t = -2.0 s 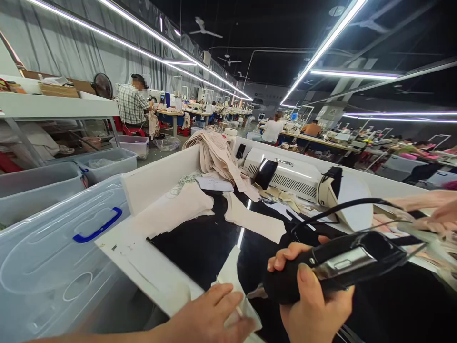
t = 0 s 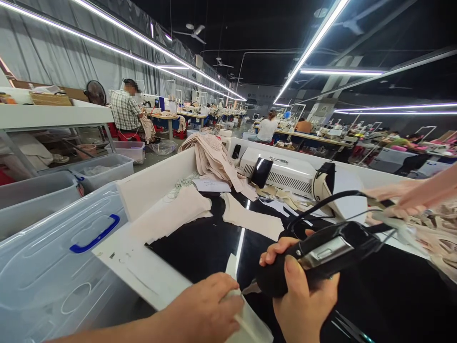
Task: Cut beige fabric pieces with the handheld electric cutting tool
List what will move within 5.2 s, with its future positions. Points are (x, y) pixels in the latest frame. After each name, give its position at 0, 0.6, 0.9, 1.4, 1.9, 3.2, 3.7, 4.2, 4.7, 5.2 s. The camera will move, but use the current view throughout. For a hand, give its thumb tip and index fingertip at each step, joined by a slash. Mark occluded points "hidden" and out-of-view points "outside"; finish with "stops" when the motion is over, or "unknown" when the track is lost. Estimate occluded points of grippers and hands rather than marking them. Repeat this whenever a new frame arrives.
black handheld electric cutter: (318, 258) (321, 261) (320, 262) (305, 249) (298, 240) (376, 235) outside outside outside hidden
beige fabric piece: (243, 316) (235, 318) (236, 318) (236, 317) (236, 316) (236, 295) (266, 279) (246, 247) (251, 219) (247, 220)
left hand: (239, 318)/(238, 306) (231, 287)/(238, 288) (227, 316)/(236, 297) (226, 315)/(236, 297) (226, 315)/(238, 296) (237, 283)/(239, 288) (248, 255)/(242, 245) (249, 222)/(245, 233) (238, 200)/(234, 198) (232, 208)/(230, 202)
right hand: (284, 249)/(307, 236) (285, 252)/(309, 239) (285, 252)/(306, 240) (277, 240)/(296, 230) (272, 233)/(289, 225) (330, 257)/(336, 249) (250, 251)/(245, 265) (242, 220)/(242, 230) (265, 210)/(265, 210) (265, 215)/(261, 210)

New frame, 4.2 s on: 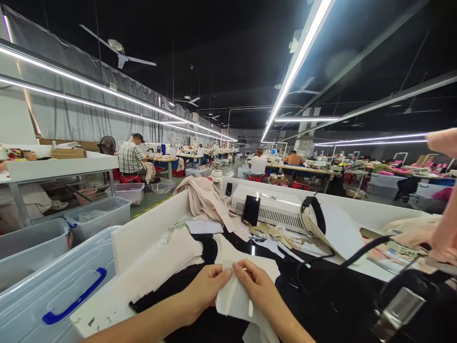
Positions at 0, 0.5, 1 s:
beige fabric piece: (239, 300) (247, 264) (244, 266)
left hand: (238, 267)/(239, 282) (232, 241)/(228, 239) (227, 251)/(225, 244)
right hand: (232, 265)/(235, 278) (259, 251)/(261, 252) (262, 258)/(258, 252)

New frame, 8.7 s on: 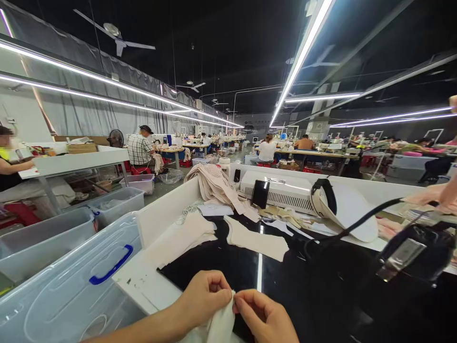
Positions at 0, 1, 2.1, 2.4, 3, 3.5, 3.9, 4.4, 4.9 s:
left hand: (232, 297)/(228, 301) (233, 303)/(230, 310) (230, 301)/(227, 307) (234, 300)/(226, 306) (236, 299)/(227, 308) (229, 299)/(227, 309) stops
right hand: (233, 293)/(231, 306) (238, 300)/(235, 311) (237, 301)/(237, 314) (237, 301)/(236, 312) (239, 299)/(236, 307) (241, 291)/(236, 295) (232, 294)/(228, 307) (237, 294)/(230, 300) (237, 297)/(232, 304)

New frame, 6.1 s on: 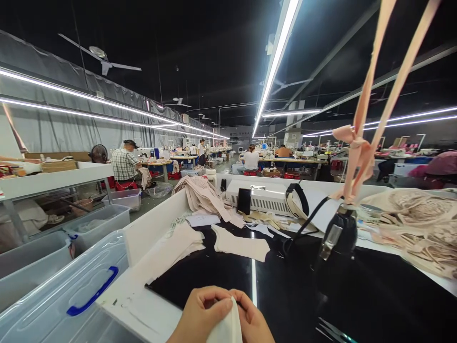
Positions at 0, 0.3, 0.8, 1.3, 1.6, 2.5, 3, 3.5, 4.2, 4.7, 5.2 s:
beige fabric piece: (227, 327) (232, 327) (233, 333) (236, 336) (235, 340) outside outside outside outside stops
left hand: (234, 302)/(235, 309) (234, 296)/(236, 302) (235, 301)/(240, 309) (234, 307)/(245, 312) (234, 310)/(244, 316) (239, 310)/(240, 313) (233, 303)/(234, 306) (241, 320)/(242, 324) (243, 327)/(245, 330) stops
right hand: (228, 299)/(225, 299) (241, 295)/(237, 297) (238, 301)/(234, 303) (239, 306)/(236, 310) (239, 307)/(239, 313) (257, 303)/(255, 308) unknown

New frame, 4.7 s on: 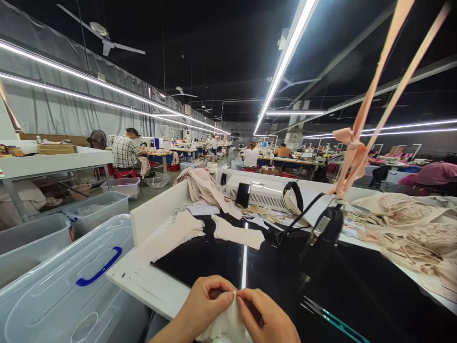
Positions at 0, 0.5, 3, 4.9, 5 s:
black handheld electric cutter: (323, 234) (323, 234) (323, 234) (296, 226) (283, 219)
beige fabric piece: (228, 324) (228, 323) (228, 319) (240, 312) (240, 312)
left hand: (237, 297)/(238, 300) (237, 297)/(237, 301) (235, 293)/(230, 301) (248, 308)/(248, 315) (249, 304)/(250, 313)
right hand: (239, 297)/(235, 299) (243, 293)/(240, 299) (239, 294)/(237, 304) (324, 256)/(342, 238) (317, 241)/(324, 232)

